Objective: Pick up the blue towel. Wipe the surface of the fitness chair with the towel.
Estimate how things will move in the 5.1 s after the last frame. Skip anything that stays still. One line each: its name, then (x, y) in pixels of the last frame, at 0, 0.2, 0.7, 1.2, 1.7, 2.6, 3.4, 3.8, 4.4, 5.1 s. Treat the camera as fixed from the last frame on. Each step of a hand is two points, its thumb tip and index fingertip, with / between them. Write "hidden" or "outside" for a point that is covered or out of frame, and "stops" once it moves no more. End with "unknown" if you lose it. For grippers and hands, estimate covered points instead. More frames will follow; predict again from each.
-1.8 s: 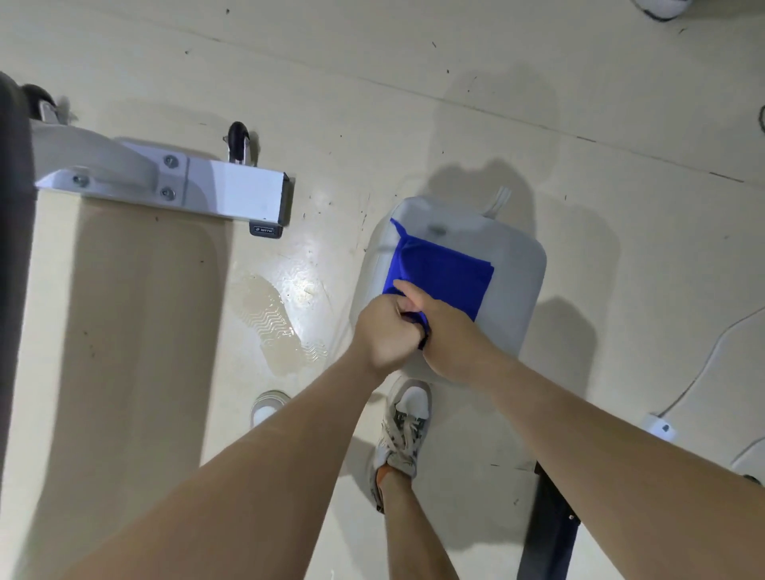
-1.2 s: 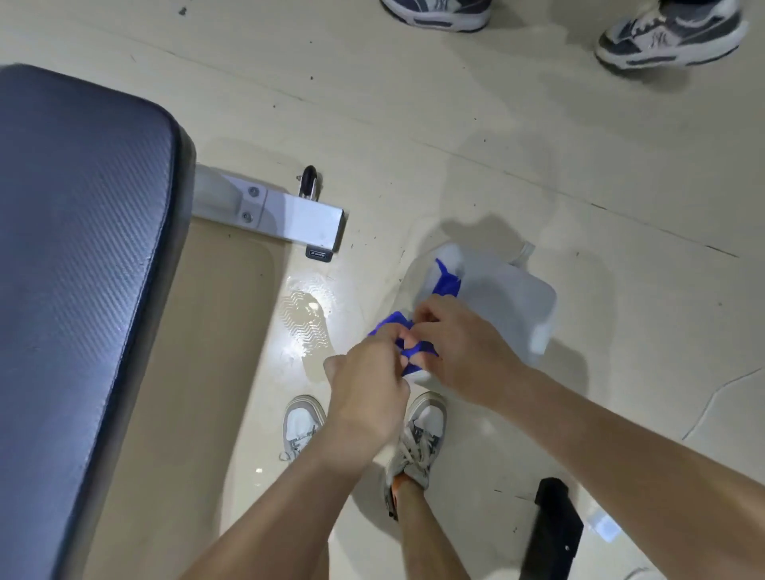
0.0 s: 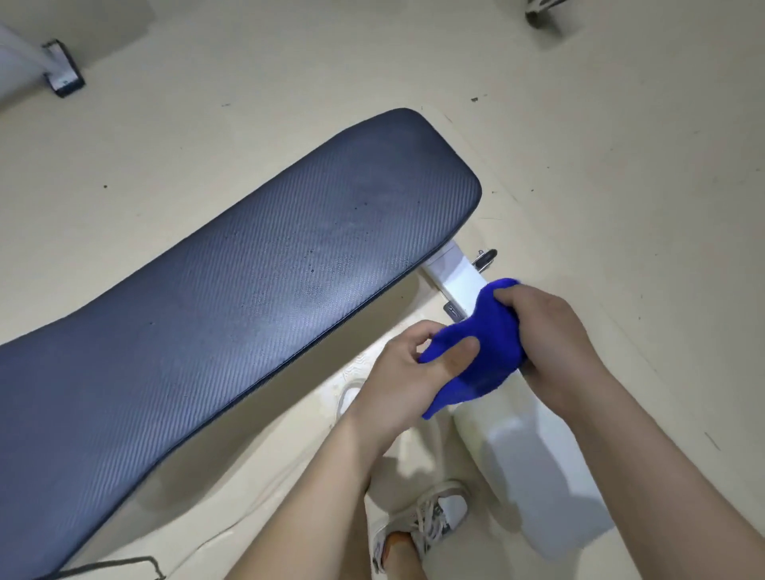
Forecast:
blue towel: (478, 349) (455, 295) (430, 182) (413, 139) (350, 186) (403, 165) (312, 211) (376, 172) (331, 237) (386, 175)
left hand: (476, 336)/(462, 354) (462, 262)/(462, 308) (398, 117)/(408, 119) (377, 112)/(375, 94) (351, 213)/(342, 206) (420, 175)/(395, 147) (306, 239)/(300, 206) (396, 184)/(378, 153) (321, 270)/(324, 230) (385, 160)/(380, 134)
right hand: (495, 304)/(494, 313) (447, 239)/(440, 270) (460, 164)/(443, 205) (445, 173)/(447, 156) (392, 254)/(391, 236) (426, 193)/(422, 170) (309, 269)/(319, 229) (400, 214)/(416, 178) (355, 303)/(350, 268) (392, 169)/(410, 138)

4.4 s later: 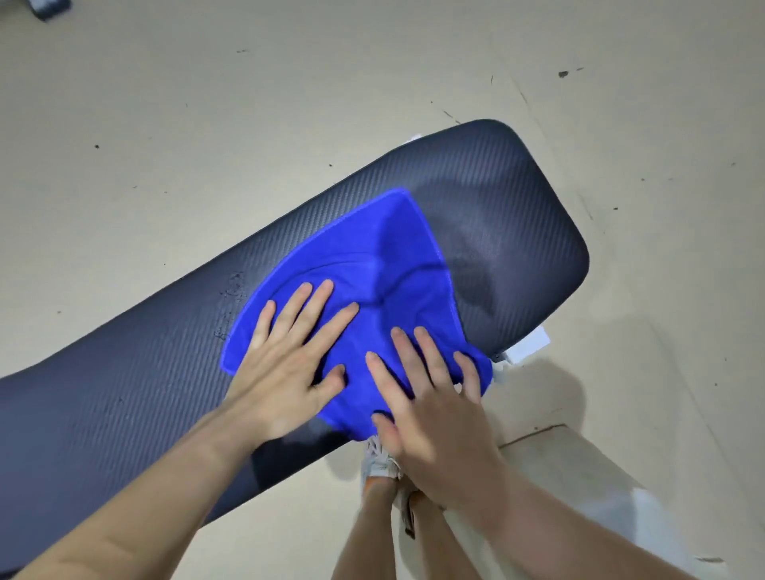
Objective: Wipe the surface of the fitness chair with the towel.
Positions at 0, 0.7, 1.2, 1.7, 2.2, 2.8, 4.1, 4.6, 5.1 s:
blue towel: (362, 313) (449, 222) (261, 319) (433, 257) (211, 376) (219, 368) outside outside outside
left hand: (344, 366)/(354, 303) (453, 206)/(450, 159) (239, 320)/(227, 273) (430, 263)/(424, 211) (178, 374)/(158, 327) (179, 357)/(172, 308) outside outside outside
right hand: (385, 414)/(383, 358) (461, 219)/(492, 170) (247, 346)/(250, 293) (442, 286)/(464, 227) (207, 401)/(202, 344) (202, 378)/(220, 318) outside outside outside

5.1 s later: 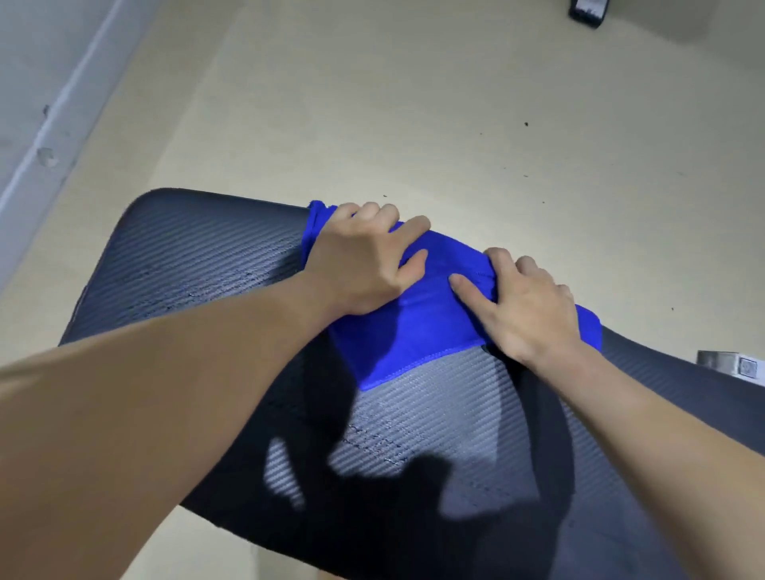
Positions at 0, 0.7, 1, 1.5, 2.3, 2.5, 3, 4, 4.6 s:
blue towel: (428, 293) (213, 241) (272, 254) (555, 352) (586, 370) (675, 403) (537, 348) (260, 369) (196, 317)
left hand: (416, 248)/(406, 232) (156, 168)/(158, 209) (243, 175)/(227, 215) (556, 320)/(520, 303) (601, 365)/(554, 326) (683, 385)/(647, 341) (515, 345)/(530, 261) (215, 458)/(215, 329) (113, 354)/(159, 267)
right hand: (455, 277)/(482, 264) (190, 188)/(239, 207) (262, 237)/(308, 216) (564, 354)/(584, 327) (609, 353)/(630, 359) (715, 387)/(703, 355) (544, 353)/(588, 310) (264, 463)/(289, 371) (156, 283)/(211, 233)

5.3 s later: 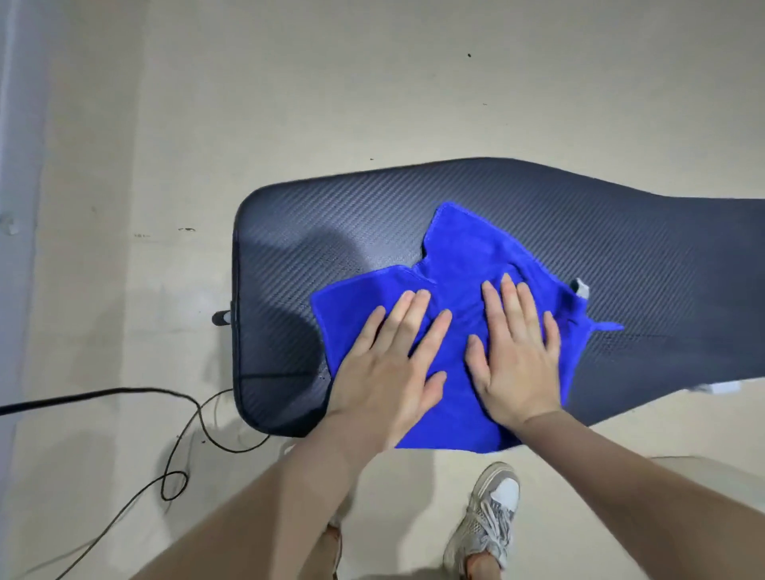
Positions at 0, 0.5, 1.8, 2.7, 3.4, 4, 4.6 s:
blue towel: (452, 335) (351, 354) (419, 102) (350, 340) (532, 352) (573, 368) (708, 333)
left hand: (437, 372)/(435, 313) (340, 404)/(309, 348) (233, 115)/(237, 45) (209, 335)/(215, 298) (497, 361)/(512, 317) (554, 376)/(522, 345) (723, 319)/(727, 264)
right hand: (475, 338)/(491, 290) (365, 382)/(352, 333) (600, 168)/(581, 127) (449, 293)/(459, 241) (528, 364)/(527, 317) (586, 391)/(591, 379) (733, 365)/(751, 362)

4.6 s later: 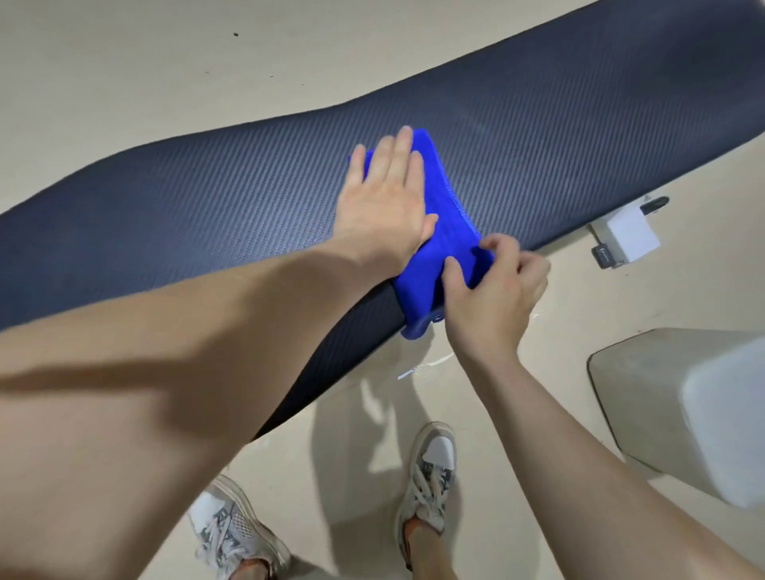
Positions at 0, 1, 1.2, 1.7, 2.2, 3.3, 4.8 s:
blue towel: (424, 233) (88, 353) (9, 384) outside (6, 392) (305, 245) (490, 107)
left hand: (433, 210)/(415, 148) (33, 350)/(46, 286) outside outside outside (283, 222)/(244, 182) (410, 65)/(408, 99)
right hand: (453, 258)/(477, 245) (3, 421)/(32, 344) outside outside (4, 436)/outside (303, 297)/(297, 248) (432, 96)/(435, 60)

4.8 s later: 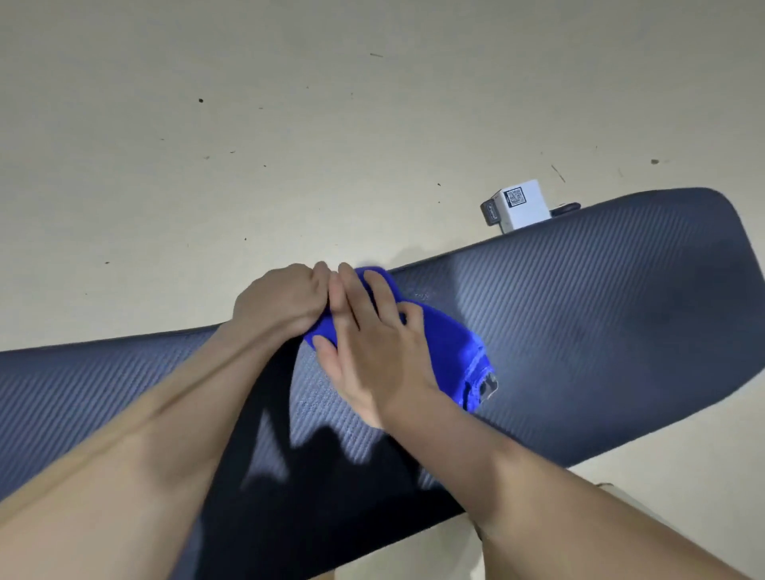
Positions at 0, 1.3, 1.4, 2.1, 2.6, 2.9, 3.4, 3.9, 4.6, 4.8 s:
blue towel: (400, 332) (733, 288) (741, 298) (743, 307) (686, 336) (621, 368) (638, 395) outside outside (702, 255)
left hand: (319, 264)/(311, 303) (759, 239)/(712, 240) outside/(723, 259) outside (696, 389)/(694, 328) (624, 421)/(623, 358) (666, 330)/(663, 326) outside (735, 202)/(723, 209) (697, 317)/(611, 322)
right hand: (323, 330)/(343, 272) (747, 265)/(757, 248) (752, 283)/(749, 278) outside/(741, 327) (737, 357)/(678, 346) (644, 393)/(634, 388) (706, 424)/(688, 420) outside outside outside

